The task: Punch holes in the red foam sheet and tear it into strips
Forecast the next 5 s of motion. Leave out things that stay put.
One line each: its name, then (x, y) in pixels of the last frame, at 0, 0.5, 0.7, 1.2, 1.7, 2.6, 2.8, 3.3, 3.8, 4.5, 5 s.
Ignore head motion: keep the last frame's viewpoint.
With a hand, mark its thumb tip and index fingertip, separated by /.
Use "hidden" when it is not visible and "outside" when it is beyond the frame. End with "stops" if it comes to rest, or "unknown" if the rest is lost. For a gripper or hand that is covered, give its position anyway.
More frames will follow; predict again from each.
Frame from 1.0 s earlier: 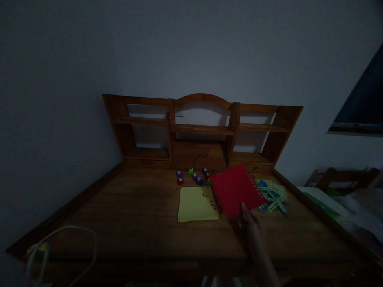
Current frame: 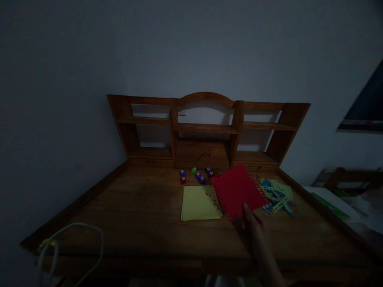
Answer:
red foam sheet: (239, 191) (239, 193) (239, 192) (239, 192) (226, 192) (192, 162) (189, 160) (173, 158) (166, 160) (165, 161) (175, 159)
right hand: (246, 206)/(247, 219) (247, 208)/(246, 217) (248, 208)/(246, 219) (248, 208)/(246, 220) (248, 208)/(238, 219) (226, 168)/(222, 167) (231, 173)/(226, 174) unknown

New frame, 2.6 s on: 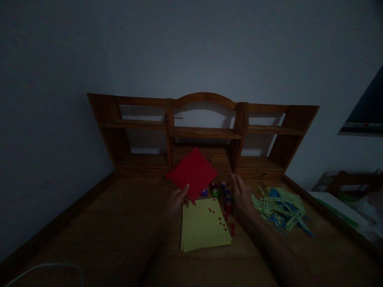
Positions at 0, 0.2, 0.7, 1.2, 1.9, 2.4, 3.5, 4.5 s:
red foam sheet: (193, 173) (190, 170) (170, 169) (161, 171) (160, 173) (173, 170) (197, 168) (202, 170)
purple hole punch: (199, 187) (199, 187) (199, 187) (199, 187) (199, 187) (199, 185) (216, 194) (216, 194)
left hand: (188, 185)/(191, 200) (187, 183)/(192, 200) (175, 180)/(179, 189) (168, 180)/(171, 188) (168, 181)/(171, 188) (178, 182)/(179, 199) (204, 190)/(202, 200) (205, 193)/(203, 196)
right hand: (234, 179)/(228, 177) (238, 185)/(231, 185) unknown

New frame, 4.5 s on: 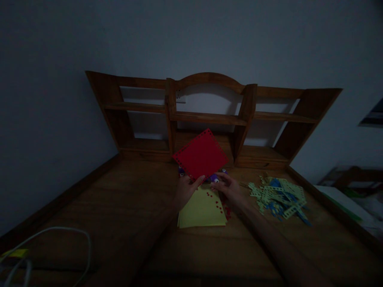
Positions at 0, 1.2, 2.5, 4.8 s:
red foam sheet: (201, 155) (203, 159) (204, 160) (202, 163)
left hand: (203, 178)/(201, 181) (203, 178)/(199, 188) (205, 182)/(203, 187) (208, 183)/(205, 173)
right hand: (213, 185)/(214, 175) (213, 186)/(214, 175) (215, 184)/(215, 179) (214, 183)/(215, 182)

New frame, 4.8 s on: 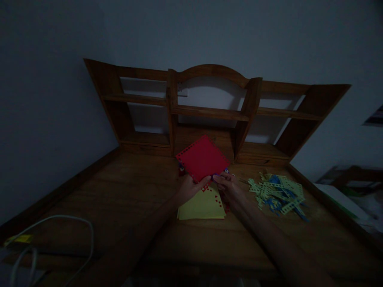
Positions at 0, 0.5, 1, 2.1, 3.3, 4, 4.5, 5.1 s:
red foam sheet: (203, 158) (206, 158) (200, 151) (205, 152) (193, 147) (208, 153) (210, 154) (210, 156)
left hand: (209, 178)/(206, 167) (204, 174)/(202, 179) (201, 167)/(202, 176) (201, 168)/(201, 168) (193, 164)/(193, 176) (201, 170)/(200, 181) (203, 172)/(202, 182) (207, 174)/(206, 183)
right hand: (214, 178)/(216, 177) (216, 174)/(216, 175) (225, 167)/(216, 172) (221, 172)/(218, 169) (217, 175)/(216, 176) (210, 181)/(210, 176) (212, 178)/(212, 176) (214, 178)/(214, 177)

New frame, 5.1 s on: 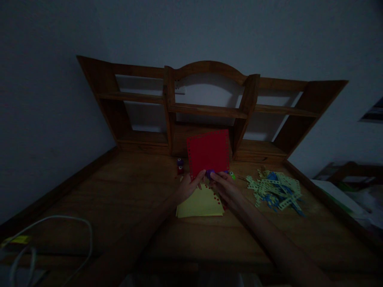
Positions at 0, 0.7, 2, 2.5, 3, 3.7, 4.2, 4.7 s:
red foam sheet: (208, 154) (209, 154) (209, 154) (209, 155) (203, 158) (195, 149) (193, 150) (191, 151)
purple hole punch: (209, 173) (209, 173) (210, 174) (209, 175) (209, 176) (205, 181) (210, 177) (211, 177)
left hand: (205, 172)/(204, 181) (205, 172)/(202, 182) (204, 172)/(203, 182) (205, 173)/(203, 183) (205, 173)/(204, 181) (195, 166)/(196, 175) (194, 163)/(194, 175) (192, 163)/(195, 175)
right hand: (212, 175)/(213, 175) (212, 174)/(212, 177) (213, 174)/(216, 180) (212, 175)/(214, 181) (211, 176)/(213, 181) (208, 176)/(204, 180) (213, 170)/(207, 180) unknown

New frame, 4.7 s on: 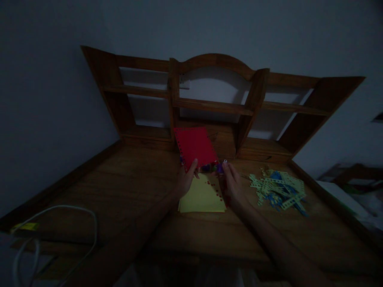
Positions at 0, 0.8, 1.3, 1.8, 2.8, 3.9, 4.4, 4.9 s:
red foam sheet: (195, 147) (204, 154) (201, 153) stops
purple hole punch: (214, 174) (216, 173) (215, 174) (215, 173) (215, 173) (215, 175) (214, 182) (214, 187)
left hand: (196, 159)/(198, 171) (203, 165)/(203, 178) stops

